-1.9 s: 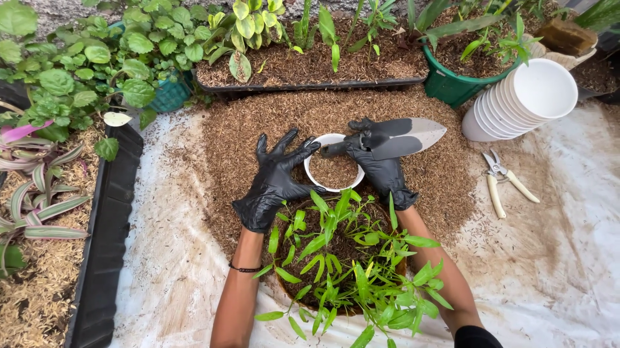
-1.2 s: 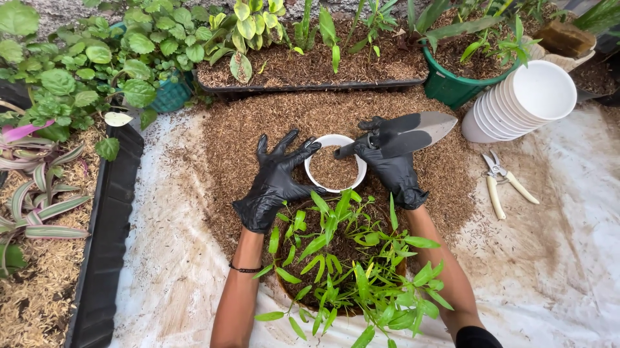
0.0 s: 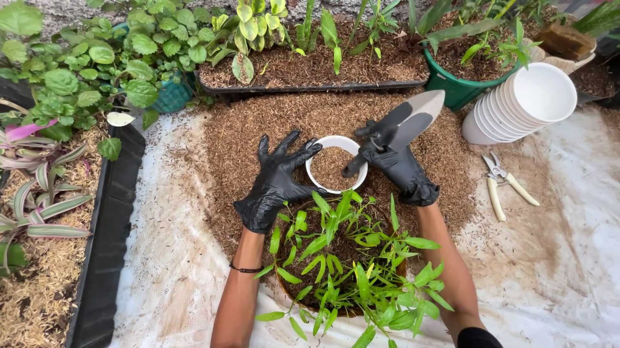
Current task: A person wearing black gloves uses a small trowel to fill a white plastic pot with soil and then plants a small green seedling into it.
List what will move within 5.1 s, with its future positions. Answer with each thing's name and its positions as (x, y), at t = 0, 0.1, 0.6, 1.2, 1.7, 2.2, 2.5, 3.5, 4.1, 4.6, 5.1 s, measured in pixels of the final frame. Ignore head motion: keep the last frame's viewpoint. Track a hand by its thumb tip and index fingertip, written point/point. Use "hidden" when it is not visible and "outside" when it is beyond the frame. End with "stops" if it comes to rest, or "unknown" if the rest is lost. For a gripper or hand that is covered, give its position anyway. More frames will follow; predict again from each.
small dark garden trowel: (395, 131) (392, 133) (380, 145) (392, 137) (388, 142) (420, 128) (425, 146) (438, 131) (404, 134) (408, 144) (404, 136)
right hand: (359, 152)/(361, 135) (357, 152)/(362, 128) (340, 170)/(341, 165) (349, 167)/(356, 137) (352, 153)/(356, 128) (404, 140)/(397, 147) (447, 158)/(443, 152) (453, 133)/(451, 122) (410, 138)/(414, 125) (431, 150)/(428, 137) (413, 138)/(416, 128)

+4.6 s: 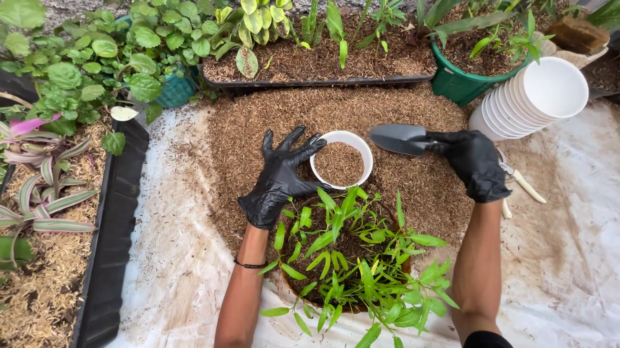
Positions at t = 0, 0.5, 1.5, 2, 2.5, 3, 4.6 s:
small dark garden trowel: (412, 141) (408, 133) (396, 128) (416, 130) (397, 139) (393, 142) (425, 133)
right hand: (435, 147)/(432, 134) (417, 135)/(421, 125) (397, 151)/(389, 146) (371, 143)/(372, 138) (356, 158)/(347, 154) (350, 155)/(351, 142) (404, 137)/(394, 145)

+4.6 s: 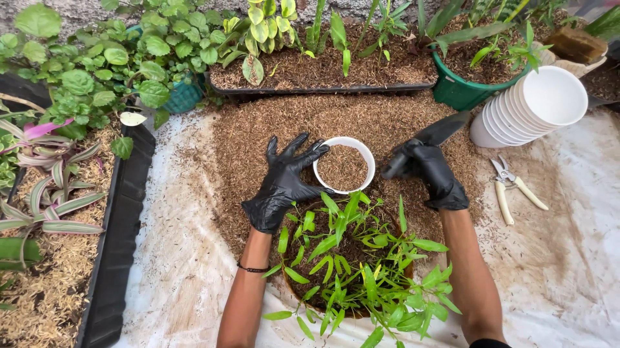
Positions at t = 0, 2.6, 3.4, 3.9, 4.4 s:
small dark garden trowel: (427, 140) (404, 147) stops
right hand: (406, 145)/(397, 152) (398, 147)/(350, 129) (402, 150)/(353, 129) (400, 147)/(350, 128) (386, 156)/(348, 130)

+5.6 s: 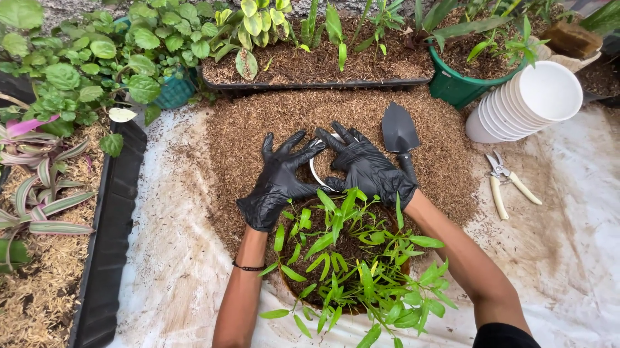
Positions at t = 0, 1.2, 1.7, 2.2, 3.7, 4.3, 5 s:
left hand: (314, 198)/(297, 142) (326, 200)/(322, 152) (326, 202)/(323, 152) (326, 200)/(321, 150) (329, 195)/(319, 139) (304, 185)/(315, 185) (305, 186)/(312, 176)
right hand: (323, 193)/(318, 125) (331, 193)/(326, 145) (335, 187)/(339, 162) (394, 136)/(340, 121) (343, 162)/(346, 158) (350, 197)/(340, 199) (355, 172)/(340, 194)

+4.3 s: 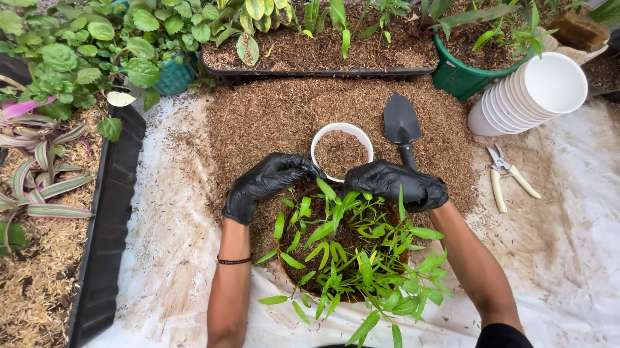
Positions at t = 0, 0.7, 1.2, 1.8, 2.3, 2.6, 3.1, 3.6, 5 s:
small dark garden trowel: (403, 133) (403, 133) (403, 133) (403, 133) (403, 133) (403, 133) (403, 133) (403, 133) (437, 128)
small green seedling: hidden (372, 193) (368, 189) (371, 138) (358, 128) (349, 128) (348, 131) (346, 138) (346, 133)
left hand: (307, 171)/(318, 171) (308, 173)/(315, 163) (290, 153)/(305, 151) (345, 155)/(344, 136) (355, 149)/(352, 137) (346, 144)/(344, 128) (350, 152)/(347, 138) (350, 151)/(345, 136) (345, 150)/(341, 136)
right hand: (353, 184)/(342, 187) (359, 159)/(343, 181) (353, 159)/(341, 186) (385, 92)/(362, 137) (390, 90)/(361, 117) (373, 114)/(363, 110) (350, 139)/(352, 132) (352, 144)/(350, 133) (454, 142)/(455, 136)

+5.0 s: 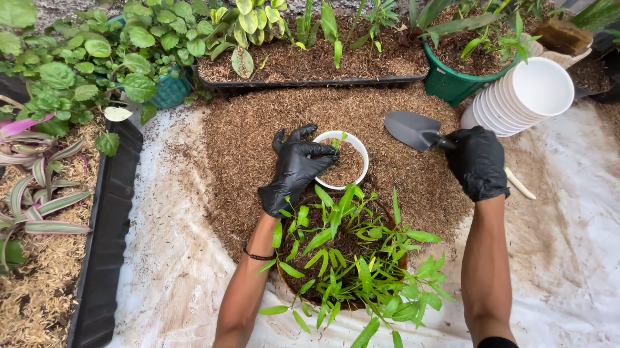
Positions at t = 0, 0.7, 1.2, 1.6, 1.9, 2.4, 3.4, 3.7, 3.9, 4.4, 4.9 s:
small dark garden trowel: (426, 135) (403, 127) (395, 128) (381, 131) (410, 120) (389, 133) (400, 148) (406, 139) (403, 143) (400, 144) (397, 147)
right hand: (444, 147)/(445, 142) (421, 133)/(415, 120) (410, 138)/(402, 125) (413, 132)/(404, 117) (434, 131)/(430, 119) (394, 155)/(385, 152) (366, 152)/(363, 149) (362, 159)/(360, 151) (359, 156)/(357, 147) (379, 144)/(356, 148) (357, 165)/(355, 152)

